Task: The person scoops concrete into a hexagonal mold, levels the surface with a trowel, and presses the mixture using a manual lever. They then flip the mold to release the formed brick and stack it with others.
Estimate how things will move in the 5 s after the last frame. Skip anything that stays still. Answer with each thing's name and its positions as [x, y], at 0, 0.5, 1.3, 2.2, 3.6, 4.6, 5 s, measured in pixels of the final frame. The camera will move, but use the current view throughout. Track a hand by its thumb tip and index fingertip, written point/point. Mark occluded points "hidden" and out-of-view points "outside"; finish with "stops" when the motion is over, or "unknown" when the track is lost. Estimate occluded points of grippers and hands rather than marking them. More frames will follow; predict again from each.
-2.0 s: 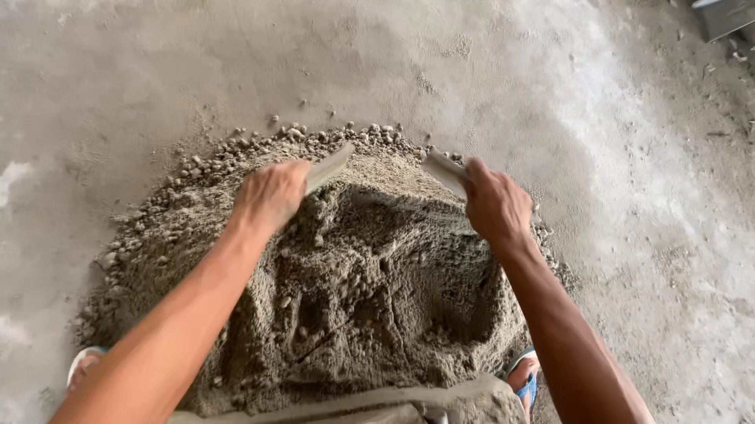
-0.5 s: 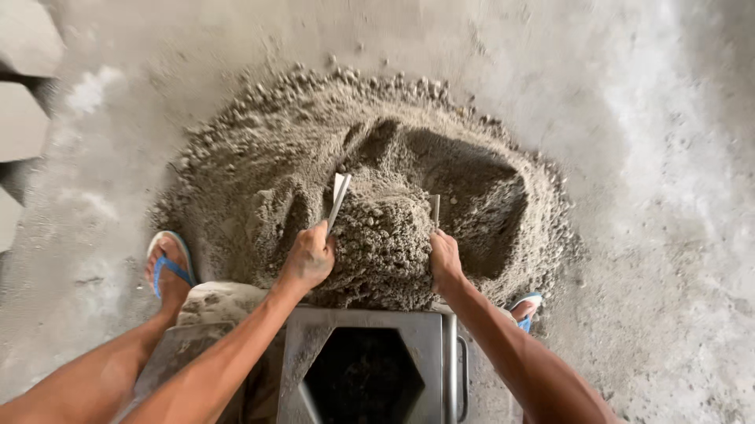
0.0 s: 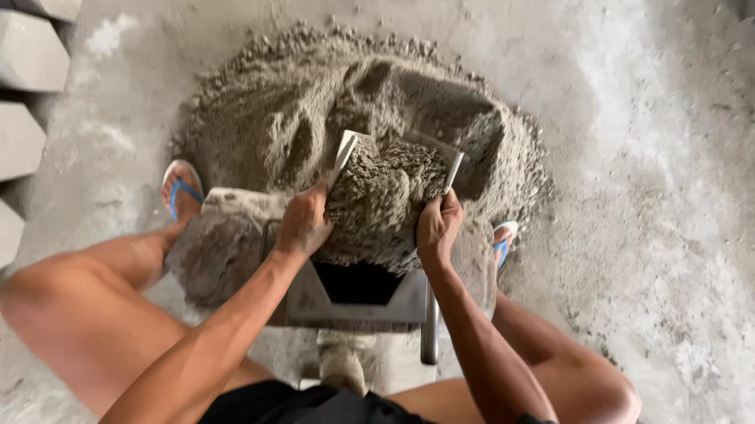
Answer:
flat scooping board: [342, 161] [347, 174] [354, 214] [346, 119] [358, 219] [375, 127] [353, 161]
flat scooping board: [452, 174] [362, 216] [386, 235] [374, 168] [390, 227] [417, 142] [408, 173]
left hand: [327, 214]/[327, 190] [320, 226]/[324, 211] [345, 269]/[340, 258] [329, 149]/[333, 143] [341, 269]/[342, 251] [346, 153]/[353, 145] [328, 171]/[321, 180]
right hand: [440, 210]/[431, 214] [391, 226]/[368, 222] [391, 286]/[395, 243] [397, 177]/[391, 178] [403, 272]/[401, 253] [437, 170]/[439, 163] [443, 184]/[447, 172]

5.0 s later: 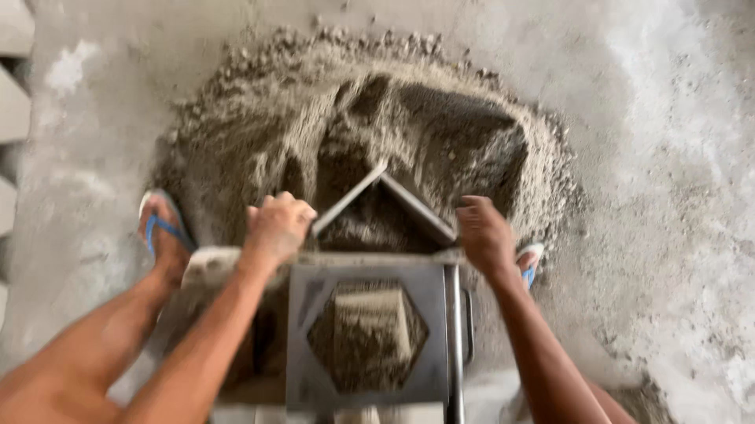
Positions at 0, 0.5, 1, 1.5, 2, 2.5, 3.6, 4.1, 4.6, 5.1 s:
wooden hexagonal tamper: hidden hidden hidden outside outside [331, 377] [366, 359] [364, 343] [361, 344] [354, 345]
steel pipe: [454, 344] [454, 344] [454, 344] [454, 344] [454, 344] [454, 344] [483, 303] [467, 410] [447, 367] [393, 378]
left hand: [316, 216]/[310, 225] [271, 286]/[276, 288] [179, 293]/[187, 298] outside outside [383, 397]/[355, 332] [411, 391]/[394, 338] [329, 363]/[321, 328] stops
right hand: [455, 222]/[459, 205] [459, 325]/[462, 307] [320, 319]/[325, 289] outside outside [489, 359]/[504, 342] outside outside outside [364, 418]/outside

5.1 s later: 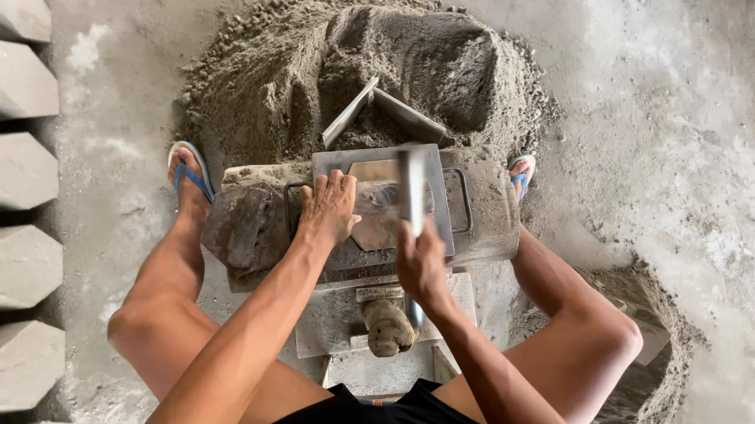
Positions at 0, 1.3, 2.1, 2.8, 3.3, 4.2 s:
wooden hexagonal tamper: [377, 205] [395, 200] [258, 221] [220, 396] hidden hidden
steel pipe: [413, 236] [468, 216] stops
left hand: [359, 227]/[349, 199] [412, 222]/[403, 185] [286, 217]/[262, 176] [224, 384]/[192, 375] [327, 227]/[301, 195] [459, 206]/[437, 175]
right hand: [395, 227]/[391, 255] [486, 223]/[491, 212] [310, 210]/[293, 174] [153, 383]/[145, 361] [413, 228]/[440, 203] [568, 196]/[583, 175]

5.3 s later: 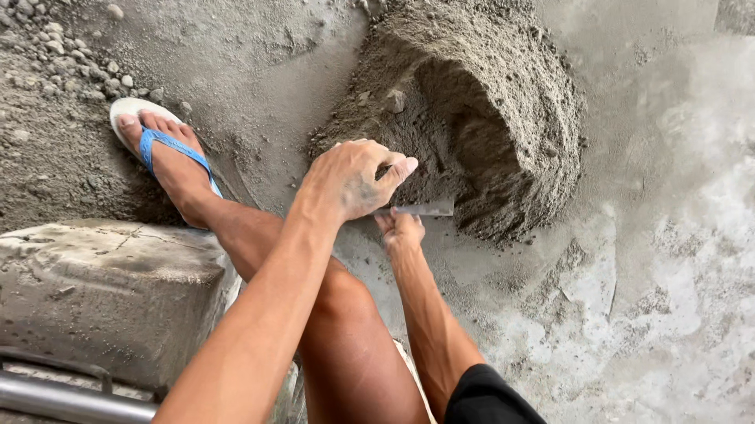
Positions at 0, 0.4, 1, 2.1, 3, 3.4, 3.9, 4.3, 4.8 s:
rectangular metal trowel: [407, 208] [273, 129] outside outside outside outside [395, 233] [406, 206] [65, 337]
left hand: [412, 170]/[405, 170] [54, 243]/[99, 195] outside outside outside outside [384, 186]/[382, 170] [376, 167]/[379, 154] outside
right hand: [393, 221]/[417, 226] [306, 166]/[316, 154] outside outside outside outside [385, 247]/[388, 250] [403, 223]/[416, 224] [175, 329]/[197, 297]

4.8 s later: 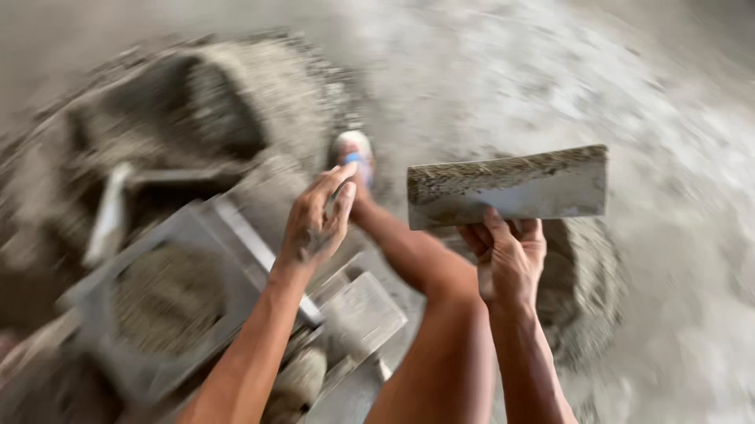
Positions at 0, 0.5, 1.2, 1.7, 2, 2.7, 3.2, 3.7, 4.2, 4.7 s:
rectangular metal trowel: [507, 188] [255, 270] [125, 309] [169, 307] [191, 262] [160, 347] [144, 191] [166, 280] [105, 350] [338, 214]
left hand: [355, 194]/[362, 174] [42, 345]/[56, 313] outside [49, 365]/[61, 327] [83, 347]/[71, 317] [35, 368]/[25, 333] [75, 331]/[69, 302] [111, 318]/[94, 292] [79, 336]/[67, 306] [235, 225]/[250, 213]
right hand: [493, 220]/[509, 214] [273, 294]/[286, 269] [145, 298]/[170, 288] [183, 302]/[217, 293] [209, 253]/[228, 236] [185, 331]/[189, 307] [174, 193]/[193, 188] [193, 273]/[220, 276] [149, 349]/[148, 338] [372, 225]/[372, 218]

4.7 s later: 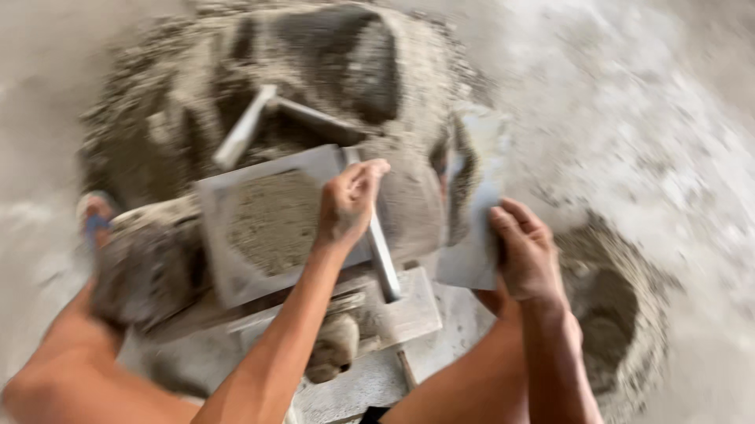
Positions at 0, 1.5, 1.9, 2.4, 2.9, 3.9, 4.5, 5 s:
steel pipe: [377, 236] [377, 236] [377, 236] [377, 236] [365, 220] [364, 231] [239, 224] [227, 225]
rectangular metal trowel: [474, 198] hidden hidden hidden [543, 256] hidden hidden hidden
dark hexagonal press lid: [144, 273] [144, 273] [148, 282] [132, 287] [284, 228] [282, 231] [274, 230] [273, 233]
left hand: [375, 178]/[387, 172] [184, 240]/[195, 230] [151, 264]/[114, 275] [131, 270]/[98, 268] [304, 232]/[285, 211] [315, 234]/[290, 181] [280, 291]/[218, 219] [281, 287]/[215, 221]
right hand: [493, 217]/[493, 211] [217, 251]/[242, 263] [207, 268]/[221, 278] [374, 216]/[383, 211] [385, 230]/[390, 232] [362, 217]/[369, 204] [216, 210]/[239, 234] [206, 210]/[232, 239]

